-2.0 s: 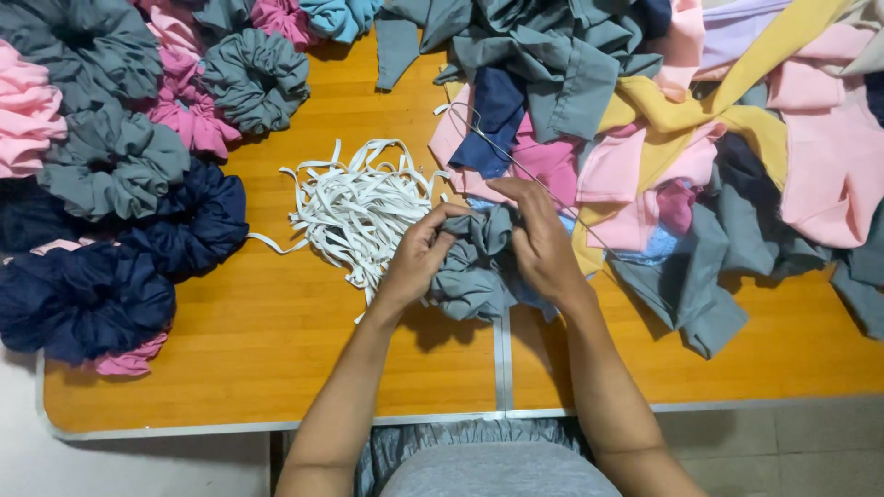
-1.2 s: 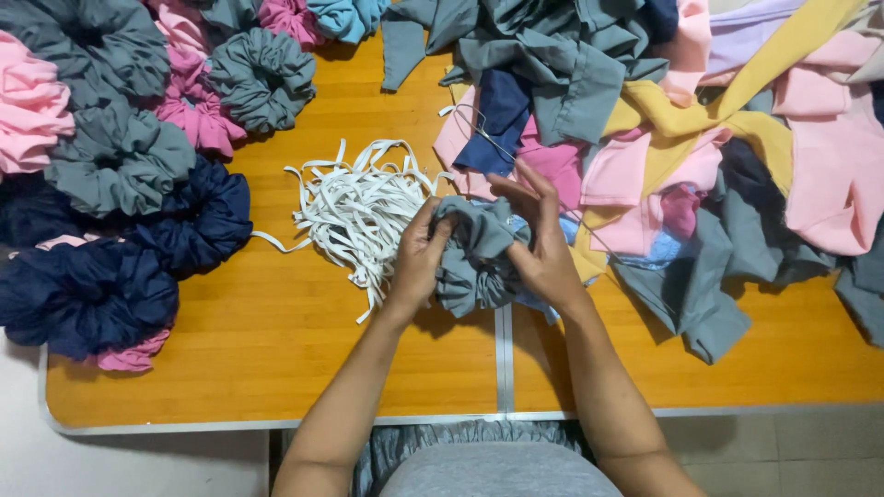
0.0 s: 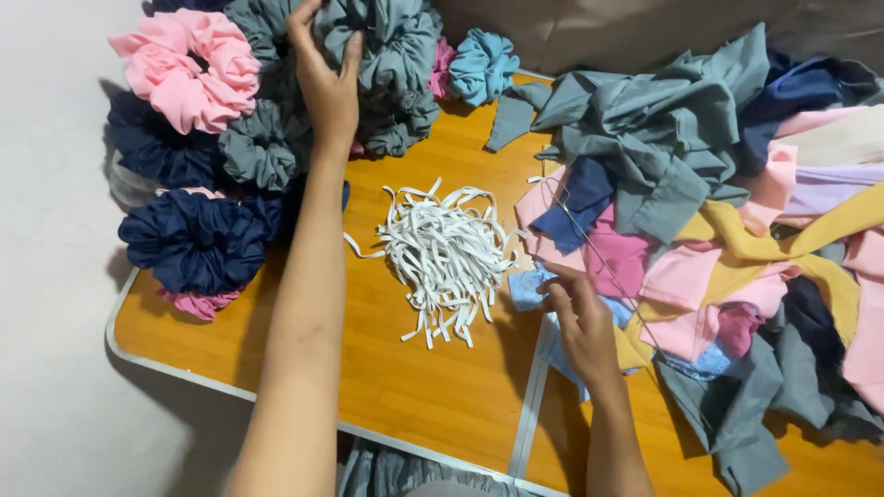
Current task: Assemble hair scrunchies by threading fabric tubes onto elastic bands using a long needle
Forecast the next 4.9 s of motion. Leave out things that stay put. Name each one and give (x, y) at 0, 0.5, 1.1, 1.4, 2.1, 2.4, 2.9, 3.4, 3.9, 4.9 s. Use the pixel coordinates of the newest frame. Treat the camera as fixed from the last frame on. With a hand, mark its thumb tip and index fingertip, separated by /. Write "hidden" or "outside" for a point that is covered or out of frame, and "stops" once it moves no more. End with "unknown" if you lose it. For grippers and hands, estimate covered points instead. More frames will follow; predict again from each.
long metal needle: (597, 255) (597, 255) (597, 255) (597, 255) (597, 255) (614, 272) (736, 248) (761, 224) (689, 243) (588, 264)
yellow fabric tube: (836, 225) (836, 225) (836, 225) (836, 225) (836, 225) (836, 225) (836, 225) (880, 217) (835, 232) (786, 235)
left hand: (353, 32)/(322, 7) (345, 69)/(359, 3) (340, 53)/(342, 24) (400, 97)/(394, 65) (586, 335)/(593, 324) (595, 327)/(604, 317) (601, 318)/(608, 309) (603, 304)/(617, 299) (620, 295)/(634, 281) (585, 239)/(597, 231)
right hand: (555, 286)/(546, 269) (537, 293)/(531, 276) (531, 300)/(528, 283) (532, 303)/(531, 286) (623, 293)/(633, 287) (620, 295)/(628, 293) (695, 289)/(730, 285) (740, 252)/(746, 253) (685, 278)/(691, 244) (596, 279)/(598, 270)

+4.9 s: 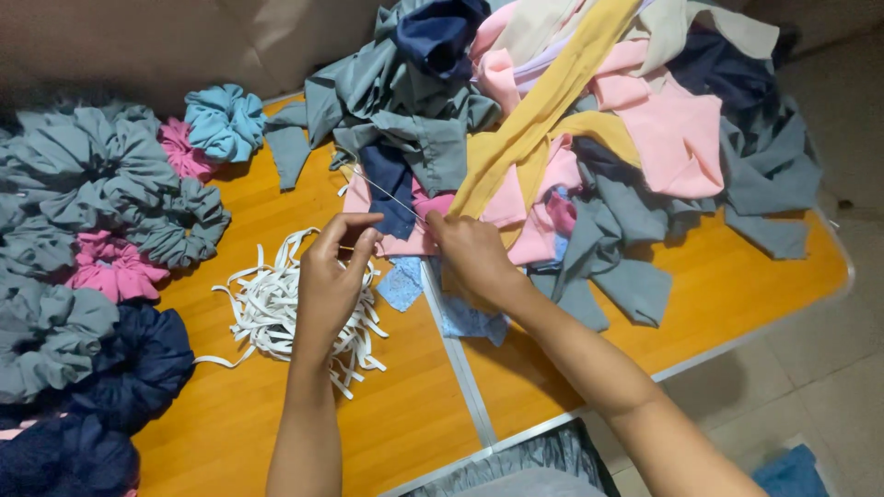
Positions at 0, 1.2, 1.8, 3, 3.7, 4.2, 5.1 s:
long metal needle: (431, 226) (428, 270) stops
yellow fabric tube: (541, 108) (409, 258) (392, 227) (308, 272) (209, 345) (196, 255) (310, 214)
bunch of pink, cream and lilac fabric strips: (525, 48) (570, 52) (521, 68) (529, 68) (554, 52) (540, 59) (547, 56)
left hand: (373, 229)/(381, 214) (221, 360)/(268, 369) (420, 275)/(410, 228) (317, 278)/(309, 283) (151, 290)/(143, 292) (108, 287)/(75, 265) (413, 136)/(414, 100)
right hand: (442, 237)/(437, 229) (534, 138)/(514, 91) (407, 266)/(393, 259) (443, 180)/(438, 162) (480, 129)/(459, 68) (451, 129)/(450, 118) (460, 114)/(458, 70)

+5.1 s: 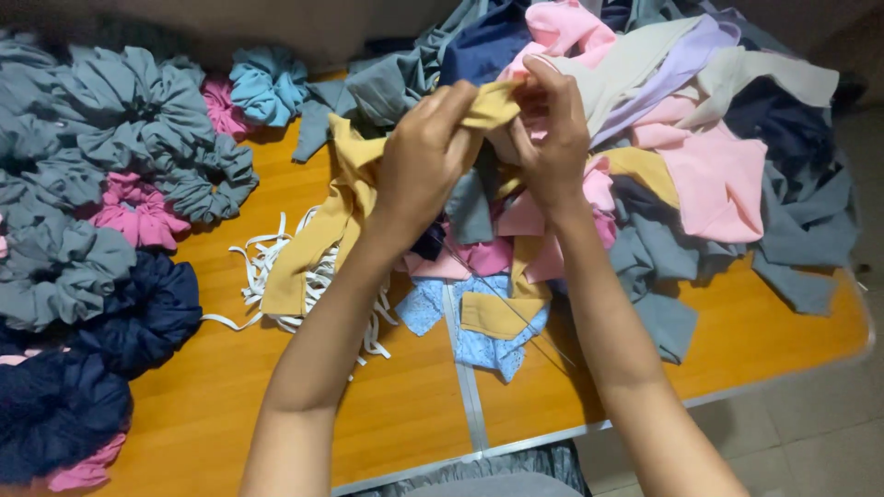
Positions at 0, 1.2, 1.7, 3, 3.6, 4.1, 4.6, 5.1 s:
long metal needle: (486, 283) (456, 251) (485, 207) (562, 210) (568, 219) (569, 221) (570, 227) (571, 231)
yellow fabric tube: (352, 186) (338, 200) (332, 203) (338, 205) (339, 204) (333, 198) (324, 195) (326, 201)
bunch of pink, cream and lilac fabric strips: (622, 69) (579, 81) stops
left hand: (470, 126)/(479, 91) (342, 239)/(344, 235) (347, 254)/(354, 258) (371, 223)/(361, 224) (384, 226)/(366, 224) (392, 225)/(379, 227) (407, 235)/(405, 225) (424, 240)/(426, 237)
right hand: (518, 112)/(528, 68) (475, 253)/(471, 247) (495, 215)/(481, 195) (578, 218)/(562, 205) (568, 227)/(552, 210) (567, 231)/(554, 213) (564, 236)/(551, 219) (555, 237)/(549, 228)

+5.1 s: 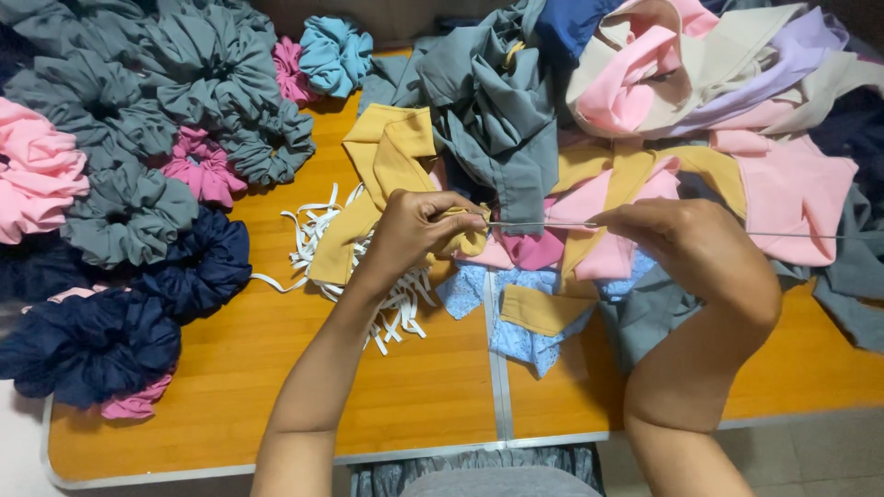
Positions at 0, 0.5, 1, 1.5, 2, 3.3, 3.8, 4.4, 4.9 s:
long metal needle: (646, 228) (646, 228) (654, 233) (656, 235) (659, 234) (660, 242) stops
left hand: (482, 222)/(483, 220) (496, 233)/(501, 229) (513, 248)/(495, 186) (515, 254)/(487, 168) (480, 247)/(472, 228) (516, 254)/(523, 238) (516, 254)/(473, 187) (490, 242)/(487, 227) (503, 258)/(496, 232)
right hand: (617, 235)/(610, 225) (607, 233)/(598, 230) (521, 246)/(494, 223) (526, 240)/(496, 231) (538, 238)/(508, 228) (539, 244)/(522, 220) (521, 241)/(495, 228) (542, 233)/(522, 230) (546, 246)/(537, 243)

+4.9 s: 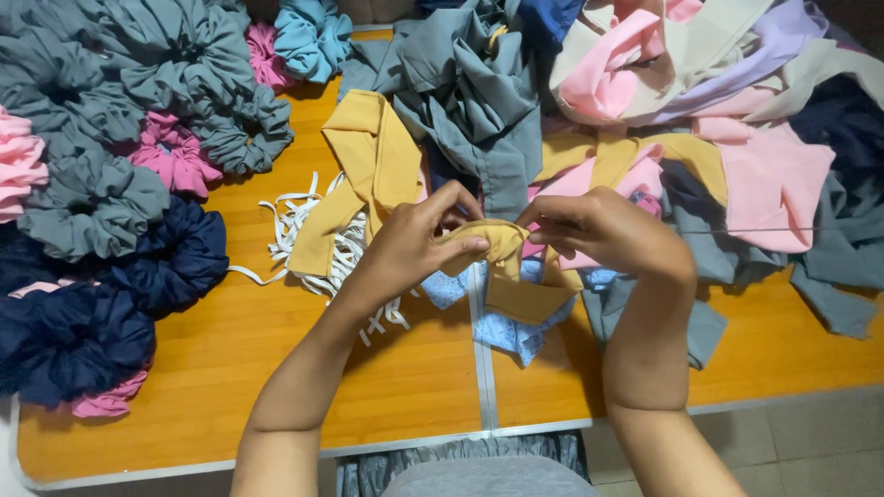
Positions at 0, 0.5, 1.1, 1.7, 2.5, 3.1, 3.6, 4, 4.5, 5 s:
long metal needle: (646, 231) (642, 236) (643, 235) (644, 236) (639, 250) (614, 287) (623, 292) (625, 289) (595, 289) (601, 291)
yellow fabric tube: (377, 168) (376, 170) (377, 172) (380, 176) (378, 174) (379, 179) (377, 176) (379, 180) (393, 191) (381, 190)
left hand: (488, 248)/(480, 222) (496, 261)/(485, 239) (493, 247)/(476, 237) (493, 275)/(481, 251) (489, 261)/(456, 237) (549, 299)/(514, 251) (504, 267)/(486, 226) (533, 274)/(498, 255) (576, 311)/(568, 262) (499, 272)/(477, 251)
right hand: (531, 236)/(522, 233) (526, 245)/(522, 233) (523, 238)/(528, 233) (522, 251)/(516, 246) (616, 267)/(588, 245) (583, 293)/(565, 275) (614, 306)/(588, 275) (611, 300)/(582, 267) (572, 294)/(553, 274) (586, 299)/(565, 284)

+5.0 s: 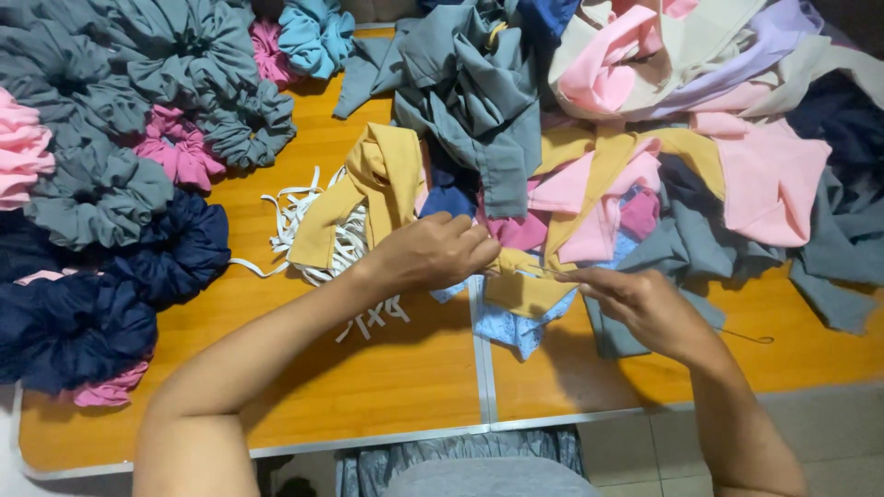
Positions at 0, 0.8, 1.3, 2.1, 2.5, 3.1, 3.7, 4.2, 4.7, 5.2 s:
long metal needle: (601, 289) (575, 284) (574, 284) (563, 269) (566, 296) (552, 273) (554, 264) (563, 267) (561, 266) (565, 273)
yellow fabric tube: (384, 186) (371, 207) (378, 209) (382, 201) (383, 210) (373, 204) (392, 194) (442, 214) (396, 193) (460, 212)
left hand: (500, 269)/(479, 248) (540, 272)/(505, 240) (591, 296)/(559, 261) (558, 292)/(505, 239) (610, 340)/(565, 288) (477, 256)/(441, 250) (570, 292)/(519, 248) (439, 201)/(412, 180) (539, 231)/(502, 230) (473, 217)/(463, 163)
right hand: (586, 296)/(565, 282) (645, 327)/(629, 304) (614, 318)/(591, 297) (630, 315)/(609, 293) (602, 327)/(585, 305) (624, 310)/(602, 296) (610, 303)/(587, 294) (654, 310)/(626, 298) (630, 299)/(604, 296) (652, 310)/(623, 309)

